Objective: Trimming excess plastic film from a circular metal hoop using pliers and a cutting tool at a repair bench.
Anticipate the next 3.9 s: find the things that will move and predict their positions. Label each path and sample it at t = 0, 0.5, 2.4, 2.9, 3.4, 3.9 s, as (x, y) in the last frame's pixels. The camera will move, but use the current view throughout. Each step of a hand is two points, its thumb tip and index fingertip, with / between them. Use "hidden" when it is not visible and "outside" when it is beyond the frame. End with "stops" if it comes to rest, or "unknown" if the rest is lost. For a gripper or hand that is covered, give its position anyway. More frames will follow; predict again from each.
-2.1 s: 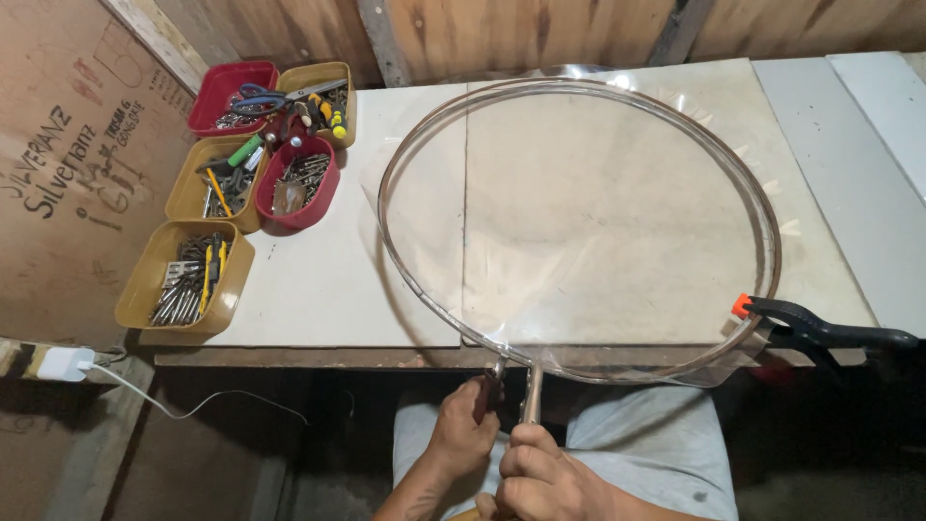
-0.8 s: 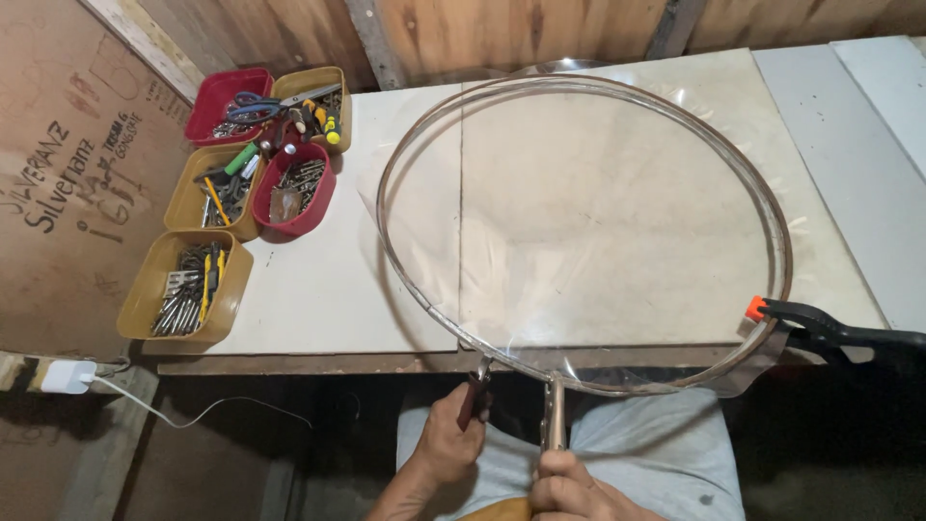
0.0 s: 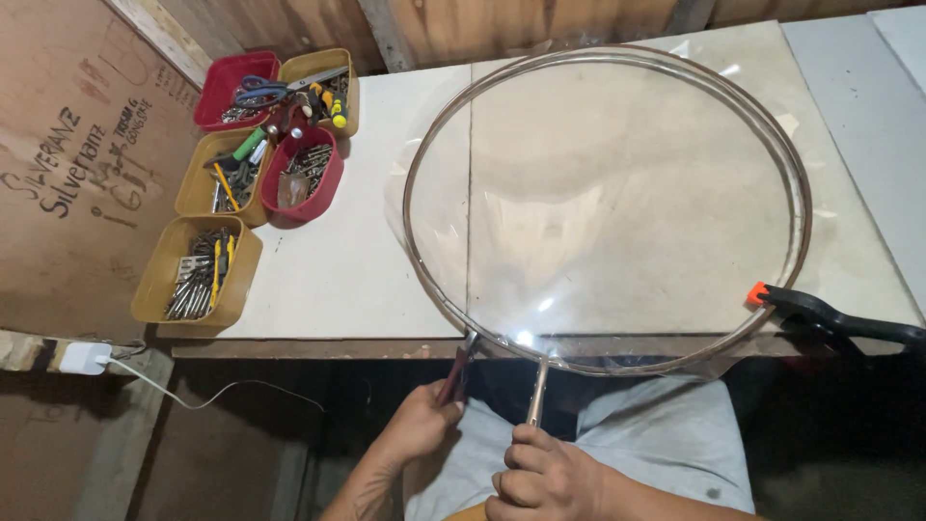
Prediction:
red-handled pliers: (454, 378) (463, 376) (486, 384) (488, 384) (484, 384) (481, 388)
silver locking pliers: (535, 404) (540, 401) hidden hidden (557, 423) (549, 424)
left hand: (460, 407)/(455, 409) (468, 402)/(462, 404) (491, 397)/(507, 365) (491, 400)/(508, 378) (489, 396)/(505, 371) (484, 408)/(503, 386)

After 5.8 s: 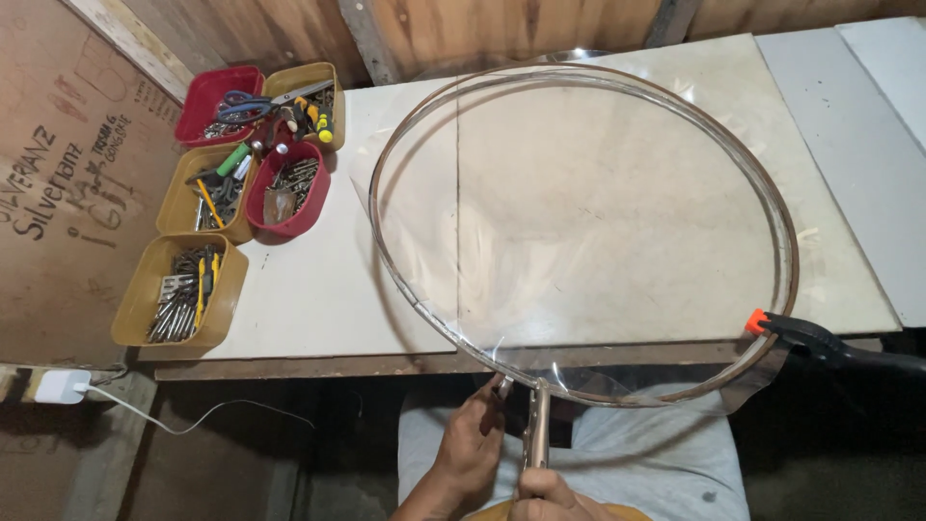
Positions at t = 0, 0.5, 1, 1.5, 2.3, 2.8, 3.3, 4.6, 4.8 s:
red-handled pliers: (496, 401) (496, 408) (493, 404) (472, 393) (473, 400) (468, 397) (452, 399) stops
silver locking pliers: (537, 433) (535, 437) (536, 422) (553, 434) (581, 454) (555, 437) (523, 428) stops
left hand: (499, 415)/(506, 388) (496, 423)/(506, 406) (494, 419)/(502, 399) (480, 403)/(492, 381) (475, 418)/(492, 401) (473, 418)/(487, 408) (459, 429)/(463, 427) (456, 437)/(452, 438) (457, 436)/(452, 437)
right hand: (518, 505)/outside (519, 504)/outside (494, 517)/(497, 516) (548, 508)/outside (554, 501)/(559, 518) (545, 515)/(541, 519) (475, 520)/outside stops

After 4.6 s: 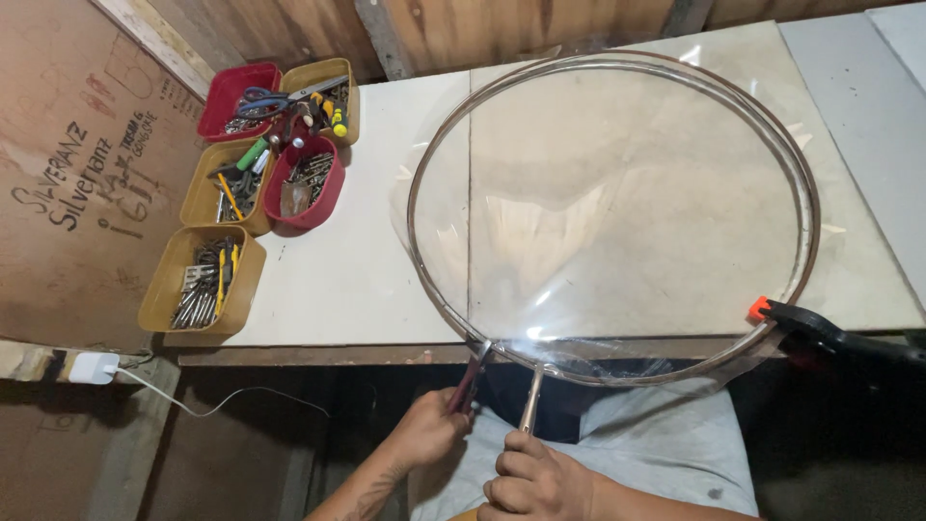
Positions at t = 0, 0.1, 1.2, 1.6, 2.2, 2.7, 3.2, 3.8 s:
red-handled pliers: (467, 384) (468, 384) (478, 387) (474, 387) (488, 391) (484, 392) (494, 394) (495, 396)
left hand: (467, 420)/(463, 421) (469, 419)/(463, 420) (479, 426)/(480, 422) (478, 417)/(473, 428) (491, 424)/(493, 422) (482, 427)/(481, 433) (490, 431)/(502, 427) (501, 436)/(492, 441)

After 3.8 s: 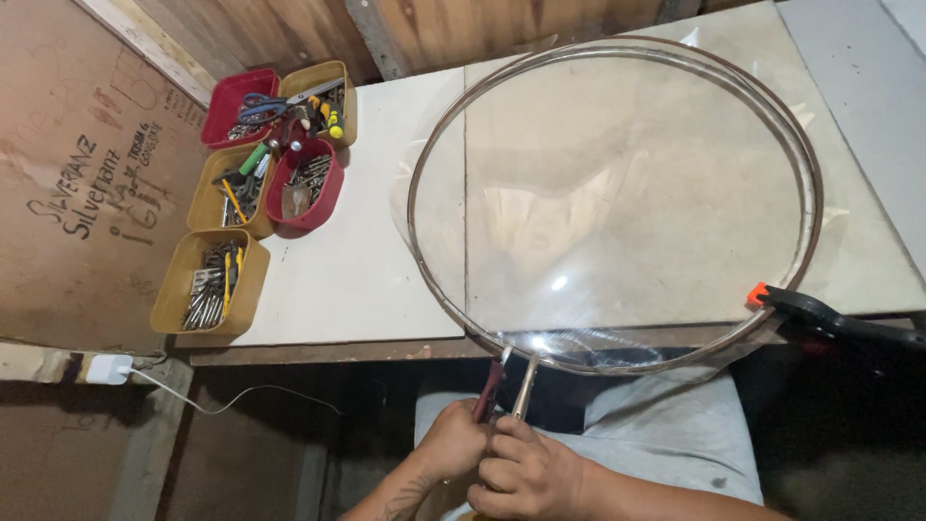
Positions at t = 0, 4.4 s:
metal hoop with clear plastic film and spring clamp: (615, 204) (616, 232)
red-handled pliers: (489, 391) (467, 387)
silver locking pliers: (522, 397) (573, 433)
left hand: (496, 430)/(487, 435) (468, 406)/(478, 403)
right hand: (474, 487)/(478, 491) (560, 490)/(554, 501)

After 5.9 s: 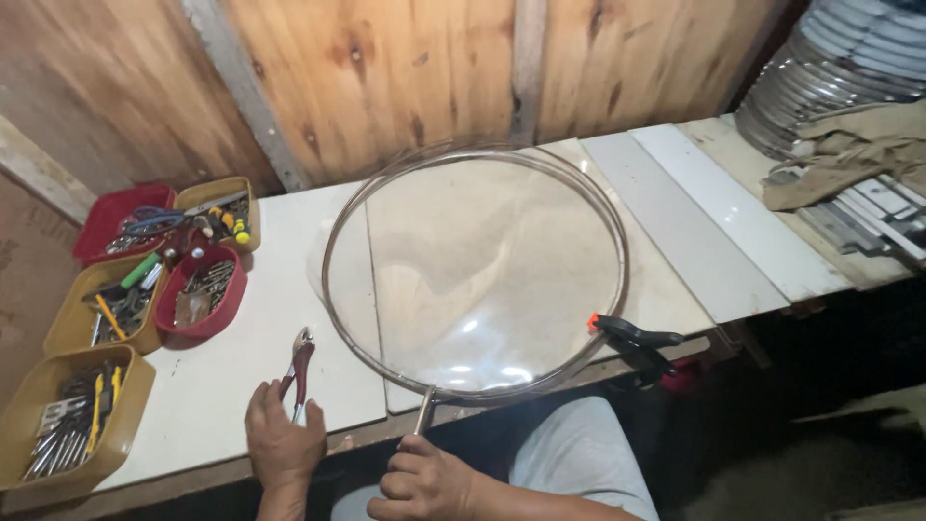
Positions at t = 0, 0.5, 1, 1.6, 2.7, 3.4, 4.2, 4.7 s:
metal hoop with clear plastic film and spring clamp: (475, 275) (495, 276) (500, 281) (491, 271) (475, 274) stops
red-handled pliers: (297, 373) (299, 354) stops
silver locking pliers: (421, 423) (426, 421) (424, 426) (412, 455) (300, 414) (274, 345) (282, 334) (284, 334)
right hand: (378, 493)/(379, 505) (382, 503)/(357, 491) (387, 499)/(360, 496) (454, 461)/(456, 435) (519, 436)/(513, 424) (680, 264)/(683, 263) (644, 280)/(660, 280) (647, 284)/(657, 293)

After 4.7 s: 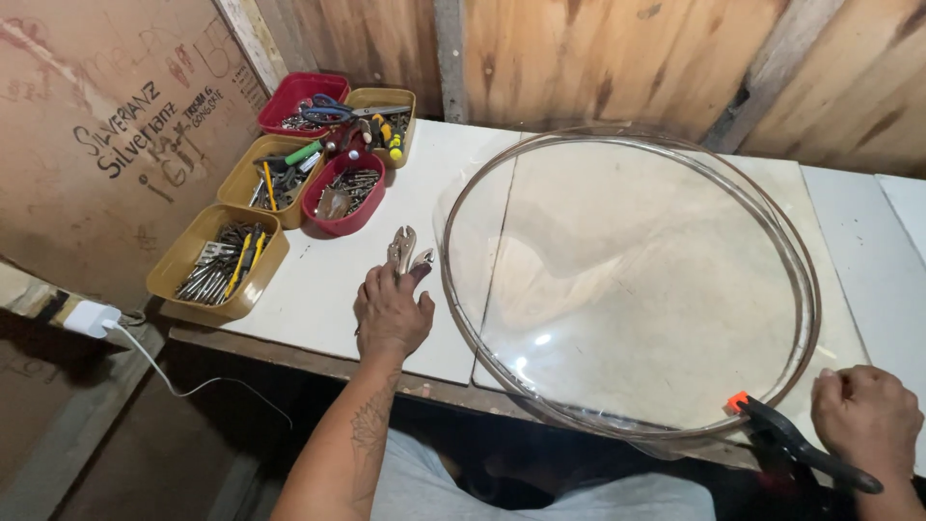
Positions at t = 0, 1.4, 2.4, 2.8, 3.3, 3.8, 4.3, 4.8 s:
right hand: (828, 373)/(835, 388) (826, 372)/(855, 368) (820, 373)/(850, 367) (820, 372)/(841, 375) (819, 372)/(835, 375) (822, 374)/(832, 382) (821, 375)/(833, 377) (820, 372)/(843, 373)

